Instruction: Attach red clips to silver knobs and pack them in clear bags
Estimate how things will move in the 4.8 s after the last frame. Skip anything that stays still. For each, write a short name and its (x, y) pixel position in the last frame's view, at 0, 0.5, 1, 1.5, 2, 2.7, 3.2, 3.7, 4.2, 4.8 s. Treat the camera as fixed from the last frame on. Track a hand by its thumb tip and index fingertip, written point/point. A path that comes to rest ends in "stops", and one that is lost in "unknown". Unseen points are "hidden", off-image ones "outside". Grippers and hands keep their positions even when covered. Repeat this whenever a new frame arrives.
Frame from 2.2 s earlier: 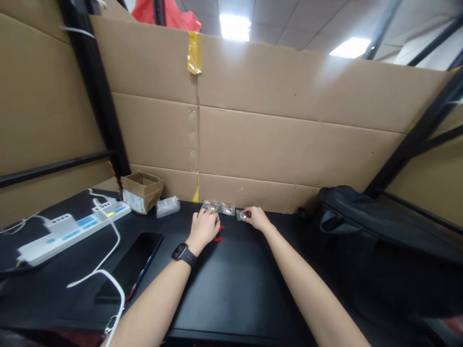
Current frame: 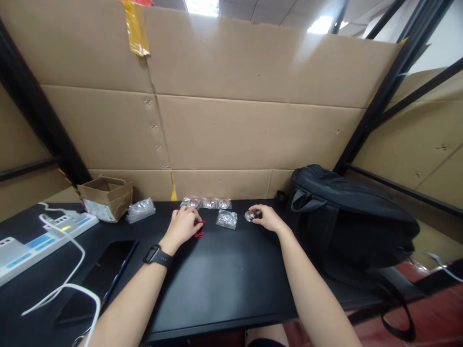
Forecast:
round silver knob: (250, 215) (246, 207) (244, 209) (233, 210) (220, 217) (219, 218) (218, 218) (218, 221) (223, 224) (224, 244)
small red clip: hidden (203, 220) (200, 216) (211, 216) (217, 219) (216, 220) (219, 222) (221, 223) (223, 226) (226, 241)
left hand: (201, 223)/(201, 224) (200, 220)/(201, 222) (199, 215)/(199, 217) (211, 216)/(212, 213) (216, 218)/(218, 218) (216, 218)/(218, 220) (215, 219)/(218, 221) (213, 217)/(217, 217) (225, 232)/(225, 230) (203, 232)/(202, 231)
right hand: (254, 222)/(249, 211) (246, 215)/(243, 203) (244, 216)/(243, 204) (232, 220)/(232, 204) (220, 228)/(221, 210) (218, 227)/(222, 214) (217, 229)/(222, 217) (224, 221)/(222, 222) (227, 224)/(224, 225) (229, 234)/(228, 233)

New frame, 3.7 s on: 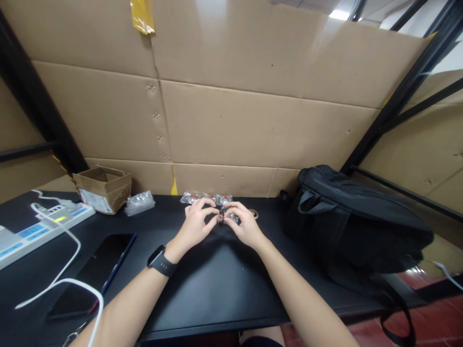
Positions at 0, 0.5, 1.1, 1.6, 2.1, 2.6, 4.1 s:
round silver knob: (221, 219) (225, 222) (225, 242) stops
round silver knob: hidden hidden (254, 214) (252, 214) (252, 214) (242, 206) (221, 215)
small red clip: (224, 221) (225, 224) (228, 240) stops
small red clip: hidden hidden hidden hidden (209, 214) (213, 214) (219, 216)
left hand: (216, 214)/(219, 214) (227, 230)/(227, 228) (204, 229)/(203, 228) (205, 227)/(203, 228) (210, 216)/(210, 215) (214, 216)/(215, 212) (219, 216)/(221, 218)
right hand: (227, 219)/(225, 220) (230, 222)/(227, 223) (231, 232)/(230, 232) (250, 221)/(248, 210) (252, 219)/(249, 211) (242, 214)/(240, 201) (221, 224)/(226, 218)

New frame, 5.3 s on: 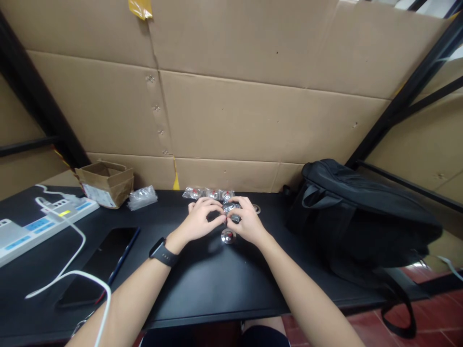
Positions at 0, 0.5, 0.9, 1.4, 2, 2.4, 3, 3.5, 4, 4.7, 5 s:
small clear plastic bag: (230, 208) (230, 208) (230, 208) (230, 208) (230, 208) (230, 208) (242, 220) (242, 227) (236, 224) (230, 215) (227, 214)
round silver knob: (228, 236) (228, 236) (226, 236) (227, 211) (225, 210) (239, 199) (251, 199) (248, 204) (248, 222) (244, 222) (241, 221)
round silver knob: (226, 217) (225, 218) (218, 217) (219, 208) (223, 210) hidden hidden hidden hidden hidden hidden
small red clip: (229, 234) (229, 234) (229, 234) (233, 211) (240, 206) (244, 202) (256, 200) (254, 206) (248, 220) hidden hidden
small red clip: hidden (223, 220) (216, 215) (216, 206) (219, 208) hidden hidden hidden hidden hidden hidden
left hand: (225, 218)/(226, 215) (224, 221)/(225, 222) (217, 214)/(218, 216) (219, 208)/(217, 208) (224, 209)/(223, 209) (224, 212)/(223, 202) (225, 224)/(233, 225) (230, 235)/(238, 226) (223, 226)/(234, 231) (230, 236)/(237, 230) (227, 237)/(239, 230)
right hand: (228, 219)/(226, 220) (230, 219)/(228, 220) (230, 240)/(226, 236) (231, 214)/(230, 213) (228, 212)/(225, 201) (237, 207)/(237, 193) (251, 204)/(248, 192) (249, 213)/(245, 200) (249, 233)/(243, 220) (244, 231)/(243, 220) (246, 226)/(240, 220)

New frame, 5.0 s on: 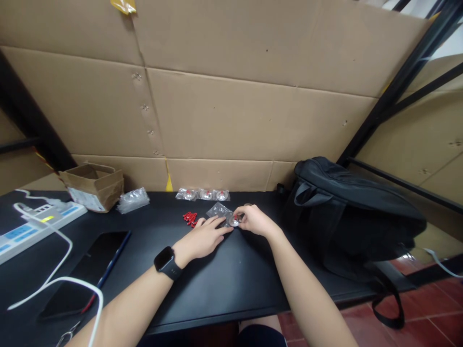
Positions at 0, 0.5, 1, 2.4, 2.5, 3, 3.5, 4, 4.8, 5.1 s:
small clear plastic bag: (220, 214) (220, 212) (222, 213) (223, 216) (224, 218) (223, 216) (226, 211) (236, 192) stops
round silver knob: (235, 221) (232, 219) (229, 213) hidden hidden hidden hidden hidden hidden hidden
left hand: (222, 237)/(234, 230) (218, 236)/(232, 234) (214, 232)/(229, 234) (215, 217)/(219, 211) (218, 219)/(221, 217) (215, 218)/(219, 218) (206, 209)/(207, 195) (186, 212)/(190, 210) (201, 211)/(203, 213) (210, 214)/(213, 212)
right hand: (241, 225)/(234, 220) (229, 226)/(232, 215) (231, 219)/(231, 210) (234, 219)/(228, 210) (235, 222)/(227, 217) (229, 216)/(227, 217) (234, 216)/(232, 209) (244, 196)/(245, 189) (250, 213)/(246, 206) (252, 211)/(248, 202)

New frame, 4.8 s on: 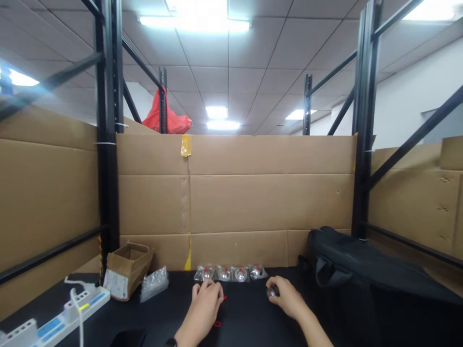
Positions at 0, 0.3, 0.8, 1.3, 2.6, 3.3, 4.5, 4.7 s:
round silver knob: (271, 292) (272, 293) (243, 289) (237, 293) (237, 296) (239, 302) (250, 304) (250, 304)
small red clip: (224, 298) (231, 299) (235, 293) (233, 294) (235, 296) hidden (251, 303) (251, 303)
left hand: (220, 298)/(222, 302) (229, 303)/(232, 299) (233, 291)/(235, 297) (233, 296)/(236, 297) (232, 298)/(235, 298) (234, 299)/(235, 301) (220, 321)/(219, 323) (224, 310)/(224, 313)
right hand: (275, 301)/(268, 290) (276, 298)/(269, 284) (243, 301)/(242, 281) (236, 310)/(239, 287) (236, 312)/(240, 299) (242, 303)/(239, 307) (260, 293)/(257, 292) (272, 300)/(265, 286)

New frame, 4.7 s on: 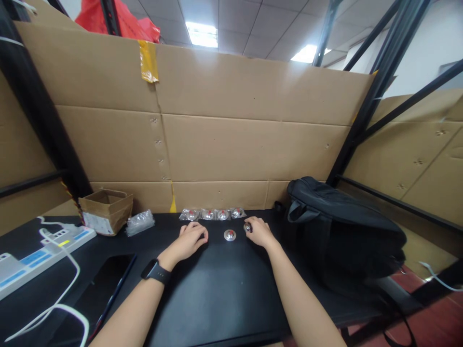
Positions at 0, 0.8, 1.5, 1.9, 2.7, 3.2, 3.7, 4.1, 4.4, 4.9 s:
round silver knob: (247, 227) (238, 221) (216, 229) (215, 231) (216, 232) (212, 239) (215, 249) stops
small red clip: hidden (213, 232) (214, 230) (214, 232) (215, 236) (216, 238) (218, 247) stops
small clear plastic bag: hidden hidden hidden hidden hidden hidden hidden (141, 215) (152, 201) (214, 222)
left hand: (206, 239)/(206, 241) (215, 234)/(215, 233) (215, 229)/(216, 230) (215, 230)/(216, 232) (217, 229)/(220, 228) (219, 244)/(221, 237) (151, 213)/(152, 208) (140, 217)/(141, 218) (151, 209)/(153, 207) (218, 237)/(222, 233)
right hand: (248, 231)/(244, 222) (238, 229)/(237, 216) (215, 241)/(219, 225) (216, 240)/(220, 232) (223, 236)/(222, 238) (224, 239)/(223, 239) (224, 242)/(222, 244) (223, 242)/(222, 244) (224, 247)/(224, 249) (234, 235)/(231, 231)

